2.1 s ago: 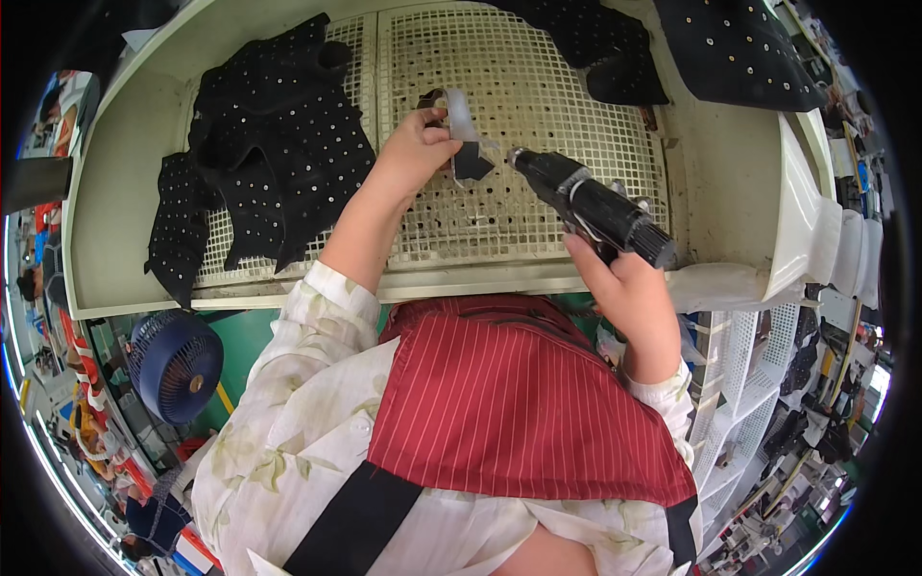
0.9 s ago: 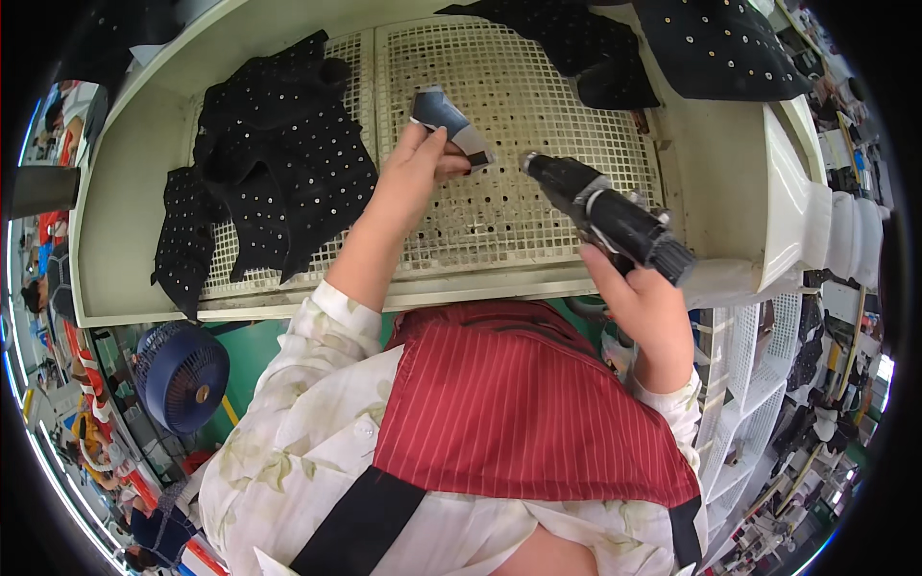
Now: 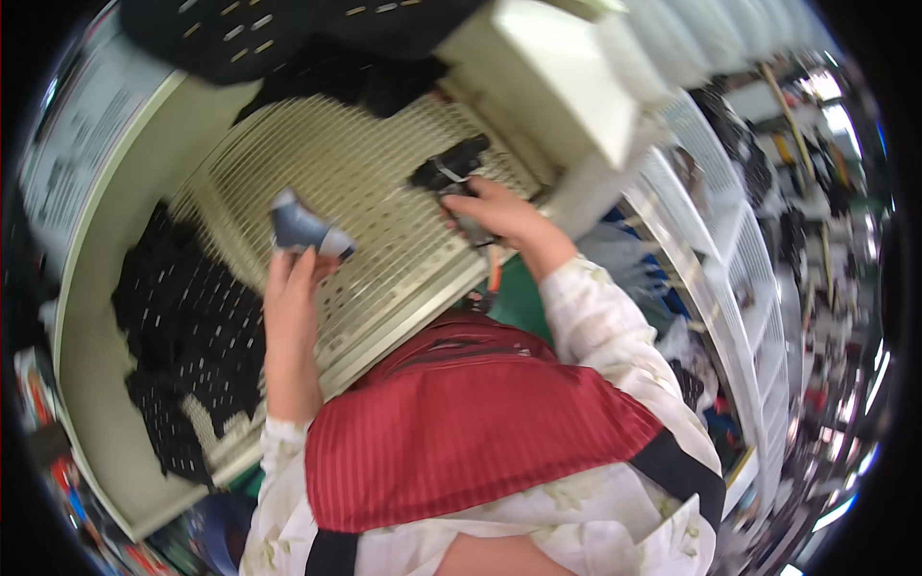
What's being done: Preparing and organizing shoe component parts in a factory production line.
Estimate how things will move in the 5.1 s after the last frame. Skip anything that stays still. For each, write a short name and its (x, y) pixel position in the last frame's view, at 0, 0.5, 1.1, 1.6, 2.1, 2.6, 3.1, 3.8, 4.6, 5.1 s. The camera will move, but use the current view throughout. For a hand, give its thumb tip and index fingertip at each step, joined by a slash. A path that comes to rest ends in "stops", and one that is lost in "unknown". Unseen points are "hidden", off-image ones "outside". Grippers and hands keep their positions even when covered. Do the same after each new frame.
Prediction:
gray and brown shoe strap: (305, 229) (432, 216) (779, 331) (757, 344) stops
left hand: (306, 250)/(309, 236) (462, 273)/(472, 256) (504, 272)/(513, 245) (532, 266)/(535, 239) (539, 306)/(518, 255) (511, 284)/(498, 251) (525, 283)/(517, 246) (530, 303)/(518, 263) (618, 288)/(621, 233) (619, 294)/(644, 219)
right hand: (445, 201)/(445, 202) (516, 278)/(516, 271) (794, 332)/(791, 332) (648, 239)/(637, 225) (526, 319)/(521, 307) (508, 288)/(494, 297) (526, 273)/(504, 274) (590, 266)/(572, 254) (638, 268)/(623, 250) (636, 245)/(623, 253)

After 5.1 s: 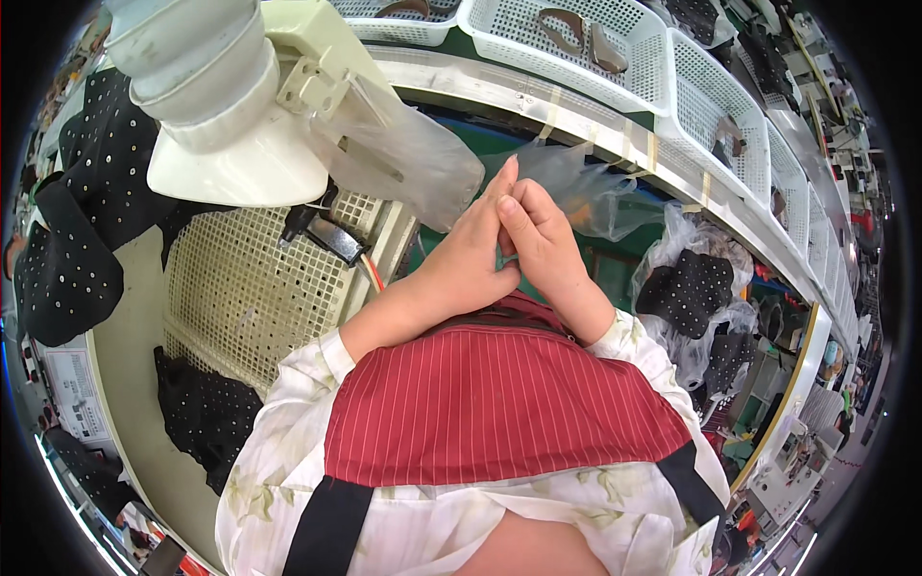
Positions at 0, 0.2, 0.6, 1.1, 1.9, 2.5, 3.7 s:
left hand: (521, 258)/(506, 159) (519, 260)/(495, 160) (517, 294)/(492, 183) (543, 270)/(507, 158) (635, 275)/(634, 181) (625, 182)/(627, 171) (674, 265)/(683, 218)
right hand: (501, 201)/(497, 215) (491, 201)/(498, 228) (472, 201)/(492, 218) (503, 185)/(502, 204) (643, 197)/(646, 202) (662, 222)/(665, 218) (657, 236)/(642, 236)

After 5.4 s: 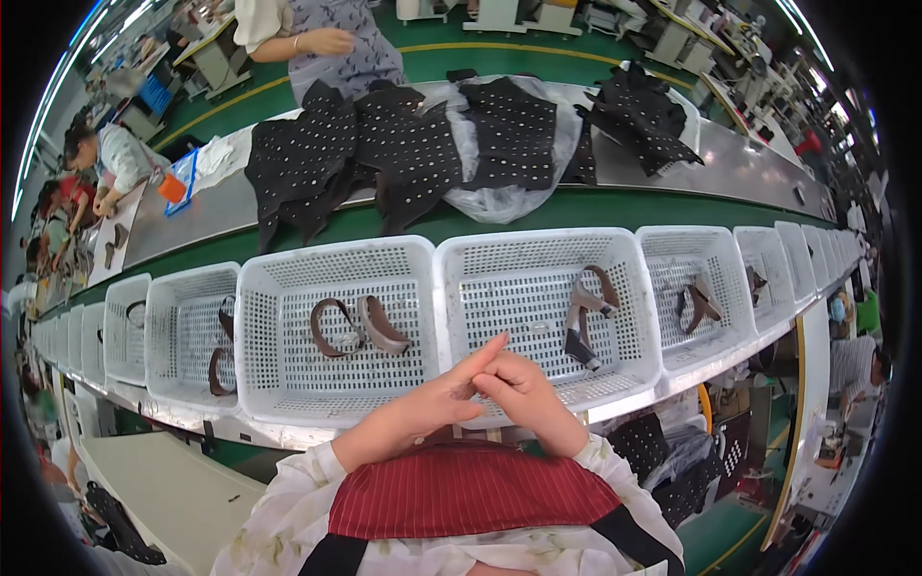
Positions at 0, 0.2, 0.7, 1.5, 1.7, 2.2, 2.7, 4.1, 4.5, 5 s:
floppy bundle of black studded leather: (640, 118) (640, 118) (640, 118) (640, 118) (637, 116) (641, 114) (665, 125) (595, 214) (546, 282) (533, 291)
left hand: (490, 415)/(500, 339) (465, 383)/(477, 330) (398, 393)/(400, 371) (325, 497)/(303, 479) (327, 506)/(315, 492) (345, 486)/(340, 476) (337, 467)/(334, 457) (454, 379)/(450, 334) (472, 385)/(440, 314) (487, 394)/(449, 327)
right hand: (479, 381)/(476, 382) (519, 408)/(515, 407) (559, 455)/(562, 453) (676, 154)/(671, 170) (673, 142)/(665, 158) (684, 129)/(680, 130) (737, 109)/(726, 103) (704, 155)/(669, 133) (675, 239)/(632, 197) (652, 236)/(602, 195)

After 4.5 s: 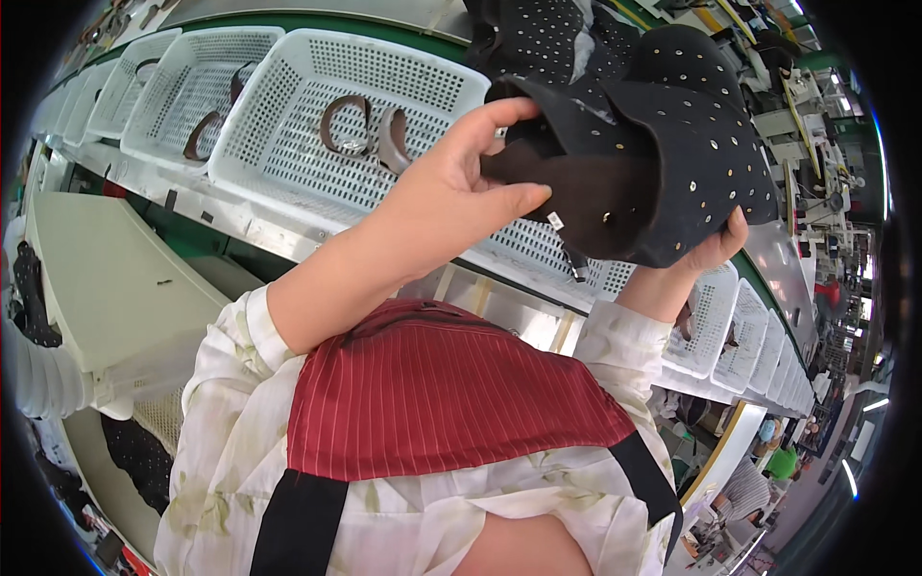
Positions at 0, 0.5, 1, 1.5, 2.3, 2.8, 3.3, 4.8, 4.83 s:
floppy bundle of black studded leather: (648, 151) (629, 156) (618, 157) (659, 166) (711, 55) (615, 73) (628, 82) stops
left hand: (542, 195)/(538, 116) (557, 209)/(556, 121) (572, 212)/(572, 123) (503, 206)/(507, 160) (392, 217)/(395, 193) (388, 227)/(396, 207) (363, 227)/(361, 197) (455, 235)/(480, 199) (461, 236)/(488, 200)
right hand: (739, 214)/(725, 156) (720, 201)/(696, 142) (711, 187)/(676, 136) (731, 204)/(711, 162) (755, 90)/(749, 79) (644, 97)/(646, 99) (672, 145)/(673, 140) (584, 397)/(589, 393) (589, 411)/(596, 409)

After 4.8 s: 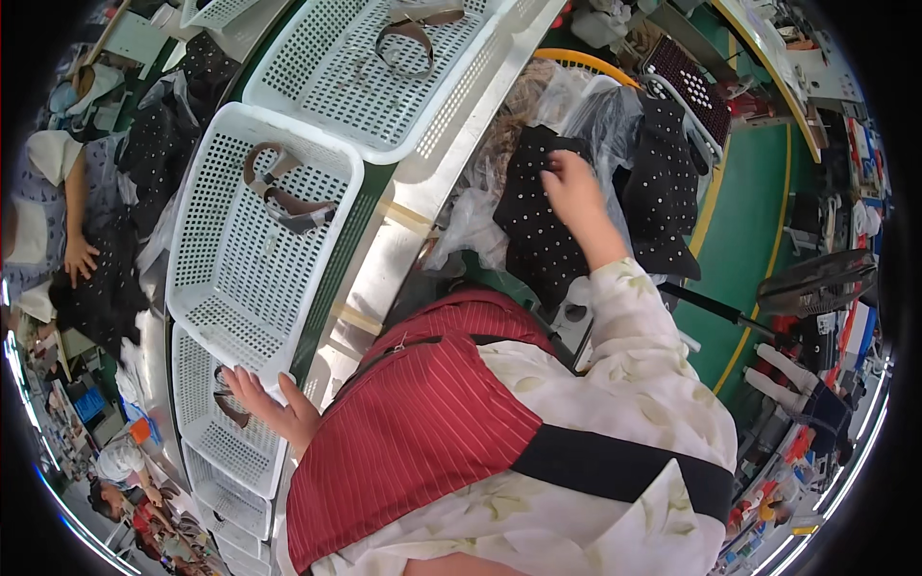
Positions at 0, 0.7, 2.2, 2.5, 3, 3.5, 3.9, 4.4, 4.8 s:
black studded leather piece with brown back: (539, 216) (537, 210) (538, 317) (652, 285) (700, 200) (786, 229) (773, 214) (760, 193) (708, 197)
left hand: (275, 375)/(237, 368) (283, 364)/(265, 347) (422, 376)/(419, 356) (554, 389)/(575, 379) (511, 295)/(513, 260) (456, 283)/(455, 254) (438, 281)/(436, 254) unknown
right hand: (548, 172)/(552, 157) (560, 194)/(569, 188) (615, 268)/(628, 259) (704, 207)/(734, 177) (754, 149)/(737, 96) (763, 164)/(749, 110) (746, 137)/(731, 94) (732, 121)/(716, 86) (726, 120)/(724, 95)

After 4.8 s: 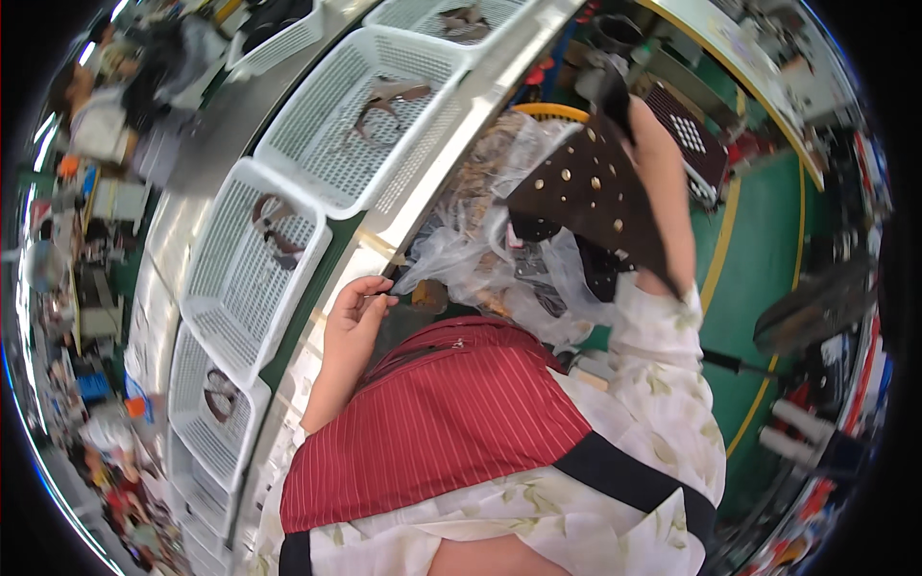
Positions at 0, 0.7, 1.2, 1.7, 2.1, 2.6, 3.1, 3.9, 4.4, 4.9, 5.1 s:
black studded leather piece with brown back: (591, 194) (557, 182) (456, 241) (464, 311) (457, 268) (617, 191) (626, 212) (603, 192) (268, 143) (217, 34) (282, 34)
stack of black studded leather pieces: (633, 218) (633, 218) (633, 218) (633, 218) (633, 218) (633, 218) (628, 226) (593, 208) (231, 170) (202, 47) (271, 39)
left hand: (382, 299)/(381, 279) (372, 329)/(371, 313) (383, 318)/(366, 276) (428, 296)/(445, 273) (403, 259)/(418, 236) (319, 261)/(315, 226) (349, 314)/(349, 296) (325, 346)/(320, 333) (235, 376)/(225, 365) (215, 364)/(205, 353) (223, 366)/(216, 357)
right hand: (622, 121)/(618, 97) (594, 166)/(585, 143) (490, 239)/(477, 214) (479, 308)/(471, 289) (509, 294)/(499, 273) (670, 173)/(662, 143) (653, 236)/(665, 234) (660, 154)/(645, 127) (249, 82)/(255, 63) outside (309, 5)/outside

